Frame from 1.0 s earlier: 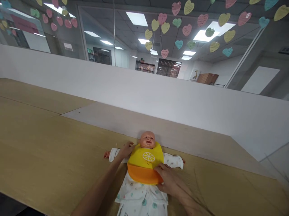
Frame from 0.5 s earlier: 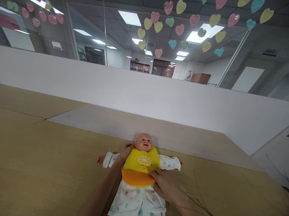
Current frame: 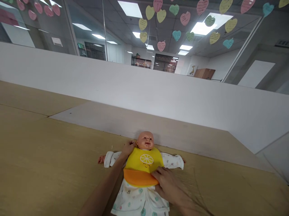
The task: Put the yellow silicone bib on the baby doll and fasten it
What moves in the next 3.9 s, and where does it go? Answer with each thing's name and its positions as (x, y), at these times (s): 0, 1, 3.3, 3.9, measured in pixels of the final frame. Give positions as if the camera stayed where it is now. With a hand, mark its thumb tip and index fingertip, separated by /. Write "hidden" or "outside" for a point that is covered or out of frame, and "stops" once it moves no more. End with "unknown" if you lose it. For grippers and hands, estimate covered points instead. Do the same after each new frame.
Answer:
left hand: (135, 144)/(134, 147) (136, 143)/(140, 143) (136, 146)/(140, 143) (135, 147)/(136, 143)
right hand: (157, 186)/(151, 180) (154, 148)/(152, 146) (156, 147)/(153, 145) (157, 150)/(156, 146)

